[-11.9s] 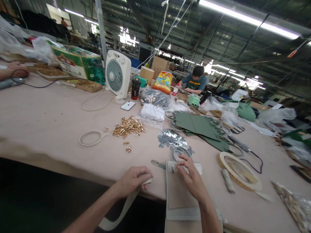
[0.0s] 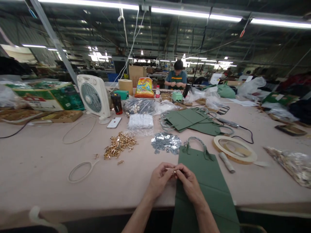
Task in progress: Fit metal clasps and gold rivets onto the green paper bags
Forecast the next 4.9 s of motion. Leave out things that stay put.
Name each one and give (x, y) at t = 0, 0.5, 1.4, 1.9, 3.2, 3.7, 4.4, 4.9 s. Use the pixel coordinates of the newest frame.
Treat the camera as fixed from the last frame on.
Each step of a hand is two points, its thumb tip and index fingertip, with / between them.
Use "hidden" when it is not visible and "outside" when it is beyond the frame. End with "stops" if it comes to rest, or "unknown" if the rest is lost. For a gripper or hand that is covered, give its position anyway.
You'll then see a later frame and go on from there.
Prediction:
gold metal clasp: (175, 172) (173, 170) (173, 171) (174, 172) hidden (166, 171) stops
thin white tape roll: (80, 172) (80, 172) (80, 172) (80, 172) (80, 172) (80, 172) (100, 180) (147, 175)
left hand: (173, 170)/(174, 169) (172, 173)/(171, 170) (172, 172)/(173, 169) (174, 174)/(176, 170) (168, 174)/(167, 173) (123, 174)/(123, 164) (108, 187)/(110, 181) (152, 185)/(156, 180)

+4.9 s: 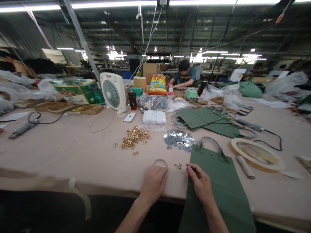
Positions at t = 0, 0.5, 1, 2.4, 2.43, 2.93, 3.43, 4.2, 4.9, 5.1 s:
gold metal clasp: (179, 166) (179, 166) (179, 166) (179, 166) (179, 166) (179, 166) (179, 166) (182, 163) (192, 163) (193, 163)
thin white tape roll: (160, 166) (167, 167) (166, 167) hidden hidden hidden hidden (109, 157) stops
left hand: (165, 175)/(169, 171) (171, 177)/(175, 171) (172, 177)/(175, 171) (168, 166)/(169, 168) (165, 164)/(166, 166) (117, 153)/(120, 149) (122, 155)/(121, 145) (189, 164)/(190, 164) (193, 168)/(191, 163) (193, 168)/(193, 164)
right hand: (188, 168)/(186, 166) (179, 179)/(176, 171) (179, 176)/(176, 178) (184, 177)/(183, 178) (187, 175)/(186, 176) (193, 169)/(193, 169) (195, 168)/(194, 168) (199, 167)/(197, 167) (201, 162)/(198, 161) (200, 163)/(197, 161)

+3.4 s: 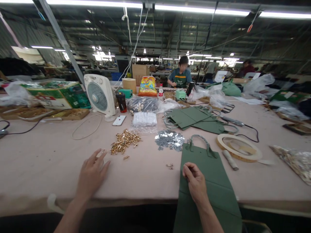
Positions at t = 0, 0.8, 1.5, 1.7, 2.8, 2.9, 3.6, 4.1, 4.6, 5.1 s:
gold metal clasp: (170, 166) (174, 163) (183, 162) (184, 162) (183, 164) (183, 164) (182, 165) (180, 163) (179, 164) (182, 163)
left hand: (110, 162)/(109, 152) (180, 164)/(180, 164) (183, 168)/(181, 163) (183, 167)/(183, 163) (180, 165)/(185, 161) (180, 165)/(184, 160) (180, 166)/(184, 161) (178, 161)/(180, 159) (178, 161)/(181, 159) (180, 165)/(183, 160)
right hand: (185, 167)/(184, 167) (189, 165)/(187, 165) (190, 161)/(188, 159) (189, 161)/(187, 160) (188, 162)/(187, 162) (187, 162)/(186, 162) (185, 163)/(184, 161) (186, 163)/(184, 160) (182, 164)/(180, 161) (185, 163)/(182, 161)

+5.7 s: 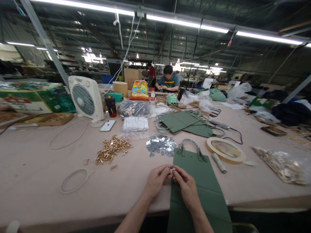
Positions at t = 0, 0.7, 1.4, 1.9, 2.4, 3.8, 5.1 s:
green paper bag with handles: (200, 191) (200, 191) (200, 191) (200, 191) (195, 189) (188, 186) (189, 189)
gold metal clasp: (172, 171) (172, 169) (172, 170) (195, 171) (193, 179) (185, 161) (183, 163)
left hand: (169, 168)/(172, 166) (173, 173)/(173, 167) (173, 173)/(175, 169) (172, 172)/(169, 161) (188, 157)/(183, 151) (173, 166)/(178, 169) (175, 168)/(179, 168)
right hand: (175, 172)/(173, 166) (175, 171)/(172, 172) (176, 173)/(174, 166) (196, 174)/(194, 170) (197, 180)/(194, 177) (188, 164)/(185, 159) (187, 165)/(181, 160)

